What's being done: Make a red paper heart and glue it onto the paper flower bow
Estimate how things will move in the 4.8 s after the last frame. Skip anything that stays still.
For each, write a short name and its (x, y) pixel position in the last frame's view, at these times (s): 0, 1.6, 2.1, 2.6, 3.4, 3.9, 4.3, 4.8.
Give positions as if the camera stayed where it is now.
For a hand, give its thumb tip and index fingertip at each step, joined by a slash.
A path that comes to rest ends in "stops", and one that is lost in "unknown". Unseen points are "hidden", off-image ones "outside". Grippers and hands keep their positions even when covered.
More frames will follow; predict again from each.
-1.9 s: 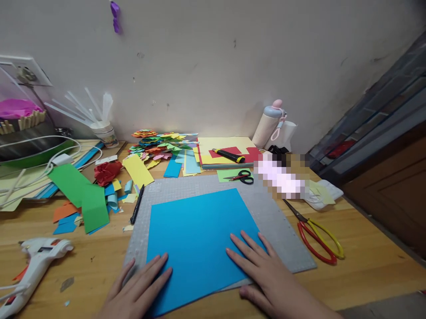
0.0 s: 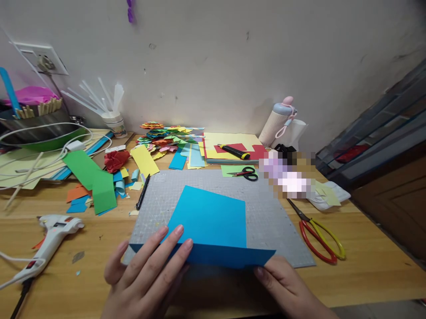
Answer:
large blue paper sheet: (210, 232) (219, 228) (218, 229) (218, 230) (218, 230) (217, 230) (212, 234) (211, 233)
left hand: (171, 263)/(188, 247) (227, 262)/(229, 225) (227, 266)/(230, 227) (227, 268)/(229, 229) (229, 268)/(230, 230) (229, 267)/(229, 229) (231, 271)/(225, 228) (229, 267)/(222, 225)
right hand: (255, 269)/(242, 279) (301, 174)/(301, 163) (302, 182)/(293, 172) (293, 177)/(294, 172) (290, 177)/(293, 172) (231, 199)/(226, 195) (219, 207)/(217, 202) (228, 206)/(216, 204)

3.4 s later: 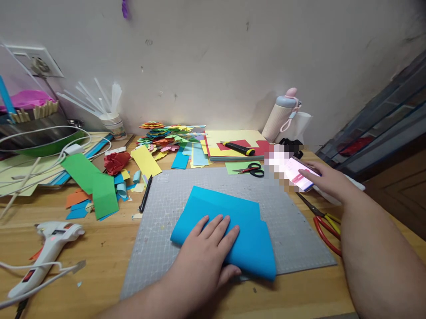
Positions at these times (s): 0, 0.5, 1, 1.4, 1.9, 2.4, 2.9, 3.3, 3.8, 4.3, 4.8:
large blue paper sheet: (228, 230) (226, 230) (222, 235) (220, 234) (222, 244) stops
left hand: (243, 272)/(241, 230) (243, 271)/(240, 229) (247, 275)/(236, 228) (244, 271)/(231, 225) (251, 286)/(228, 243) (249, 281)/(224, 235) (247, 272)/(224, 231) (246, 275)/(225, 232) (247, 273)/(225, 231) stops
right hand: (300, 171)/(302, 166) (239, 197)/(233, 193) (227, 205)/(224, 201) (236, 204)/(223, 203) (230, 206)/(221, 208) (229, 210)/(219, 206) (232, 209)/(219, 207) (231, 211)/(220, 211) (236, 210)/(222, 211) (243, 213)/(229, 210) (243, 214)/(227, 211)

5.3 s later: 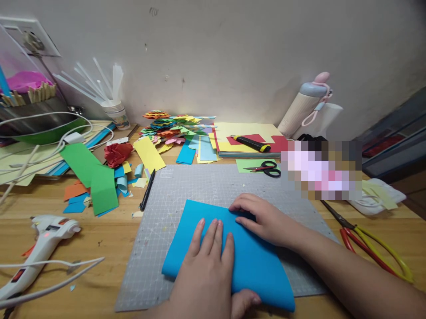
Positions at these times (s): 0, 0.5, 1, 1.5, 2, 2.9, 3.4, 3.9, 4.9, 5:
left hand: (264, 298)/(234, 237) (263, 295)/(234, 237) (262, 298)/(235, 237) (264, 298)/(234, 236) (263, 300)/(234, 238) (262, 297)/(234, 237) (261, 297)/(234, 236) (257, 295)/(234, 236) (255, 288)/(233, 235) (255, 289)/(234, 235)
right hand: (239, 219)/(232, 215) (236, 219)/(229, 213) (236, 219)/(228, 213) (237, 220)/(228, 213) (238, 218)/(229, 213) (241, 209)/(236, 214) (242, 208)/(237, 214) (275, 208)/(266, 214) (280, 211)/(268, 218) (281, 211)/(269, 218)

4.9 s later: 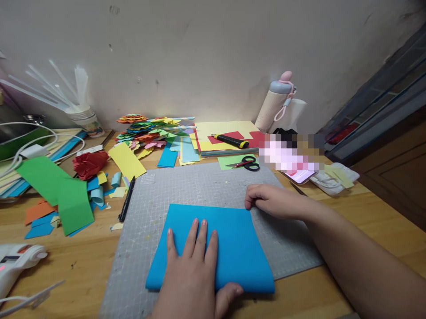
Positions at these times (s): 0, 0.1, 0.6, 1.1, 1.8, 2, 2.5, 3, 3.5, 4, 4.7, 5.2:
left hand: (239, 282)/(218, 233) (239, 283)/(219, 233) (239, 280)/(218, 233) (239, 282)/(219, 233) (239, 283)/(219, 234) (239, 282)/(220, 234) (239, 284)/(219, 234) (238, 281)/(220, 233) (239, 284)/(219, 234) (238, 283)/(219, 232) outside/(223, 253) (218, 313)/(226, 271)
right hand: (260, 203)/(249, 211) (260, 204)/(250, 211) (260, 203)/(250, 212) (259, 203)/(250, 212) (259, 202)/(249, 208) (259, 202)/(250, 209) (234, 205)/(223, 202) (233, 217)/(219, 209) (231, 219)/(214, 217) (221, 220)/(215, 223) (231, 213)/(220, 218) (231, 213)/(220, 217)

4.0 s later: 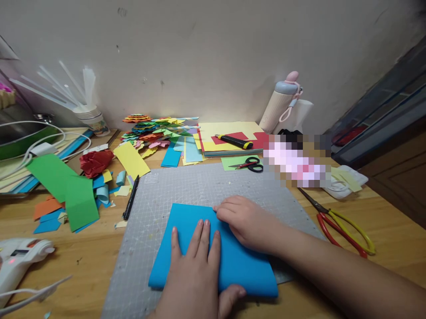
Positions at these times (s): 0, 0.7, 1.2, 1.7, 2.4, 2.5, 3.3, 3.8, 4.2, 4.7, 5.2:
large blue paper sheet: (214, 248) (212, 248) (213, 252) (213, 252) (199, 244) (197, 243) (196, 245) (197, 246) stops
left hand: (241, 285)/(222, 233) outside/(227, 254) (221, 314)/(229, 272) outside/(221, 293) (171, 301)/(182, 273) (165, 286)/(176, 268) (183, 285)/(170, 266) (170, 291)/(178, 272) (173, 279)/(177, 269) (168, 286)/(175, 266) (167, 280)/(176, 264)
right hand: (224, 220)/(218, 224) (234, 214)/(223, 218) (235, 214)/(223, 218) (235, 214)/(223, 218) (233, 219)/(224, 223) (233, 219)/(224, 223) (233, 219)/(225, 225) (228, 222)/(225, 226) (218, 229)/(211, 224) stops

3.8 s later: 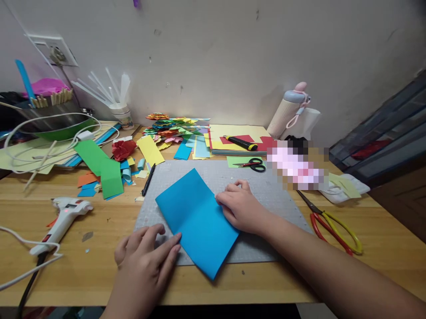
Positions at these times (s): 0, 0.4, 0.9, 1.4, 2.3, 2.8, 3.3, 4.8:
left hand: (174, 248)/(181, 237) (177, 241)/(180, 236) (173, 245)/(179, 233) (173, 240)/(180, 232) (161, 230)/(168, 221) (157, 214)/(162, 212) (147, 205)/(150, 203) (189, 255)/(183, 226)
right hand: (226, 206)/(223, 209) (217, 210)/(211, 207) (217, 211)/(211, 206) (217, 211)/(211, 206) (217, 210)/(211, 206) (217, 210)/(211, 207) (217, 210)/(211, 207) (218, 214)/(208, 210)

